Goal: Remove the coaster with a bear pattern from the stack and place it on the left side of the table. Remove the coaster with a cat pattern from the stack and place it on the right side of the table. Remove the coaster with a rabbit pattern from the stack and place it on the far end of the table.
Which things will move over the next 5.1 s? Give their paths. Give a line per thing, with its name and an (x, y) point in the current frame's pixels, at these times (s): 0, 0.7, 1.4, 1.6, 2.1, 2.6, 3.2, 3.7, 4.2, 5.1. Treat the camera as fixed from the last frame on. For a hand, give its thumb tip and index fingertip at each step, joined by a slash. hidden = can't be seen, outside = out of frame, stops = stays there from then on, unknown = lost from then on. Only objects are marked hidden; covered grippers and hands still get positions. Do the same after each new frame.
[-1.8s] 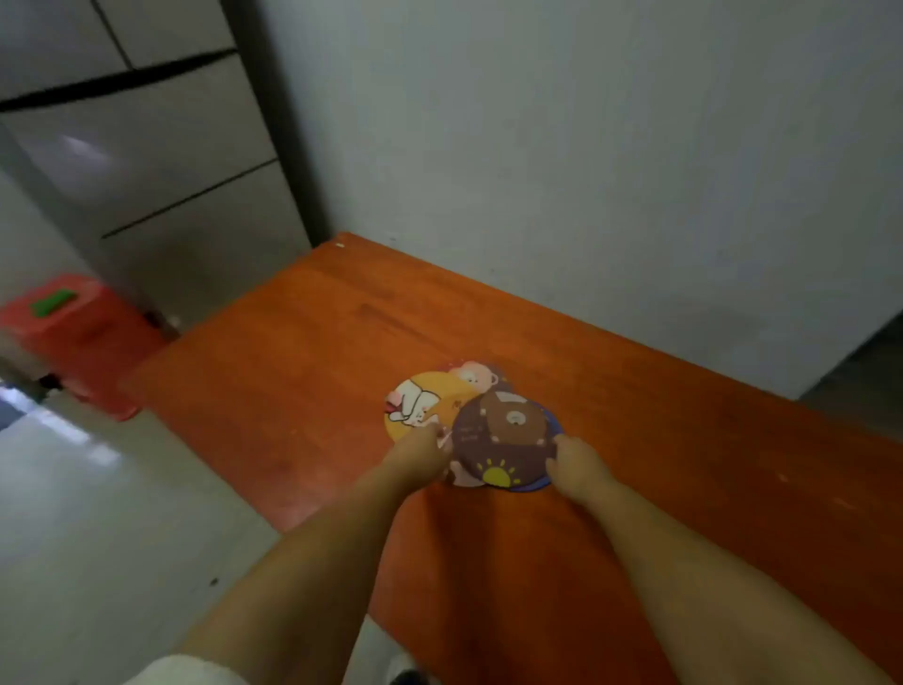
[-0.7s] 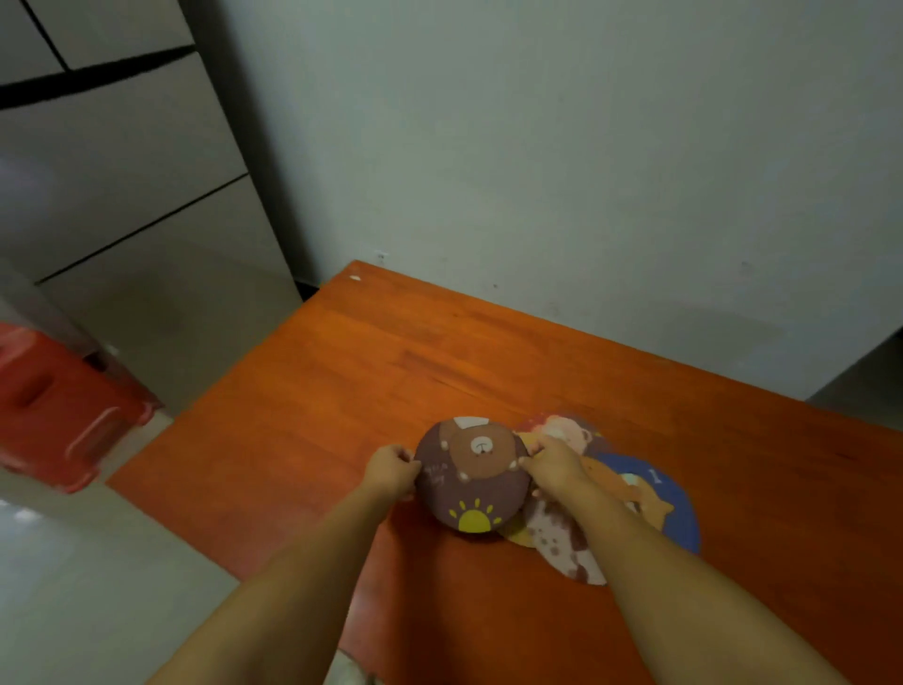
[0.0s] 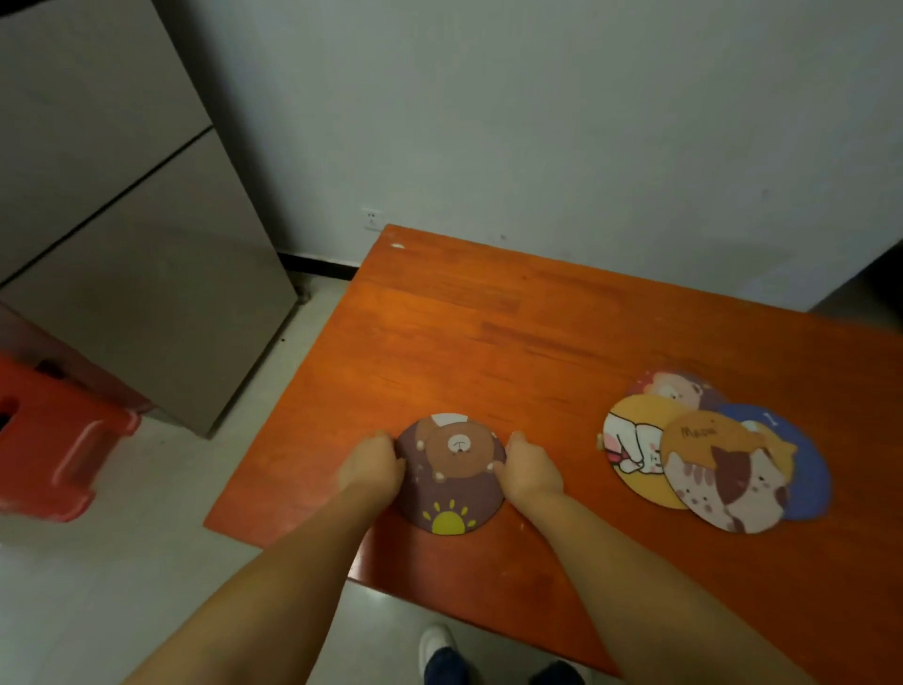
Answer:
orange Meow cat coaster: (725, 470) (725, 470) (813, 506) outside outside outside stops
yellow rabbit coaster: (650, 449) (650, 449) (650, 449) (650, 449) (650, 449) (650, 449) (687, 439) outside outside outside
left hand: (401, 458)/(384, 451) (639, 434)/(630, 434) (745, 477)/(762, 481) (862, 546)/(879, 561) (885, 584)/(870, 581) (683, 472)/(655, 465) (621, 422)/(636, 426) outside outside outside
right hand: (493, 461)/(509, 456) (771, 476)/(790, 460) (863, 503)/(876, 515) outside outside (829, 484)/(818, 474) (728, 433)/(757, 441) outside outside outside

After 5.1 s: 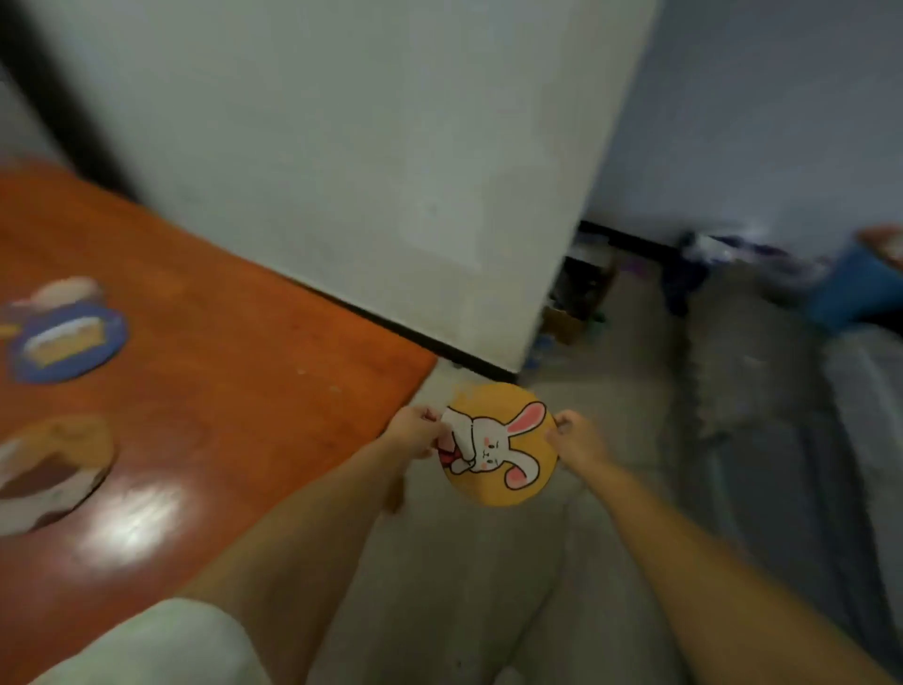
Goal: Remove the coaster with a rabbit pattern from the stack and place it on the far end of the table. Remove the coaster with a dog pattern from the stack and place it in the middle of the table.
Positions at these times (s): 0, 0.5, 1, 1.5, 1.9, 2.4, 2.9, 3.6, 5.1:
yellow rabbit coaster: (497, 443) (307, 456) (261, 455) stops
blue dog coaster: (66, 342) (66, 342) (66, 342) (66, 342) (66, 342) (66, 342) (66, 342) (91, 317) (204, 257)
left hand: (446, 429)/(442, 429) (250, 495)/(251, 493) (207, 486)/(199, 490) (227, 350)/(212, 357) (294, 278)/(286, 284) (251, 277)/(245, 283) (131, 330)/(130, 332) (102, 373)/(94, 350) (107, 322)/(105, 339)
right hand: (544, 428)/(547, 436) (332, 411)/(341, 412) (289, 415)/(293, 411) (321, 303)/(330, 302) (357, 231)/(361, 231) (295, 223)/(298, 227) (165, 255)/(171, 259) (71, 312)/(74, 291) (105, 261)/(113, 266)

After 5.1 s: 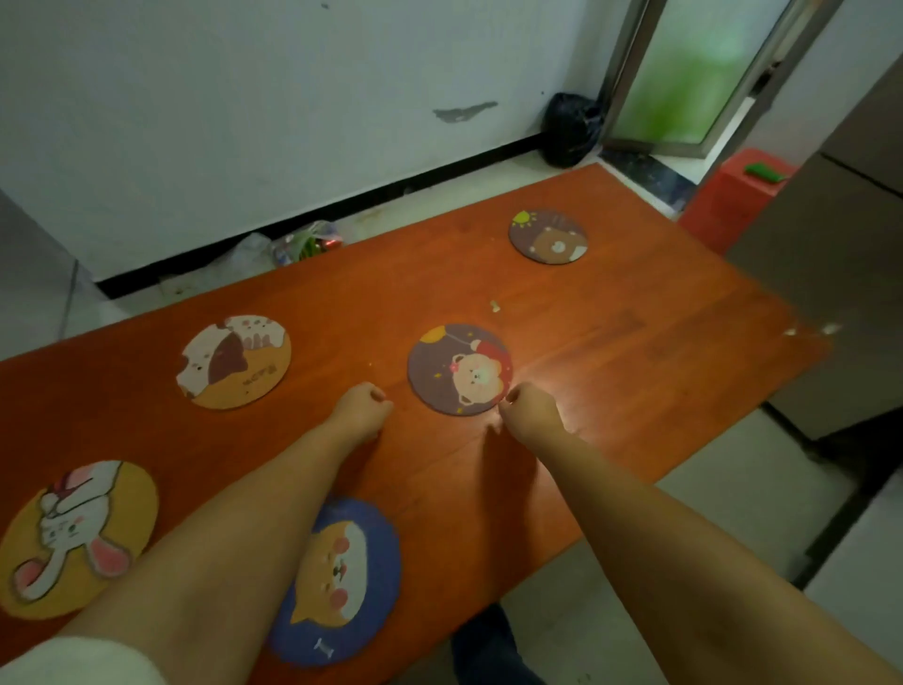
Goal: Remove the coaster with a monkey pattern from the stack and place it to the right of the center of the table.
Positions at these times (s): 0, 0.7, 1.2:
purple coaster with pink monkey-like animal: (460, 369) (476, 366) (608, 355)
left hand: (388, 402)/(383, 399) (428, 361)/(431, 362) (564, 343)/(565, 342)
right hand: (504, 403)/(504, 412) (517, 357)/(525, 363) (649, 342)/(647, 347)

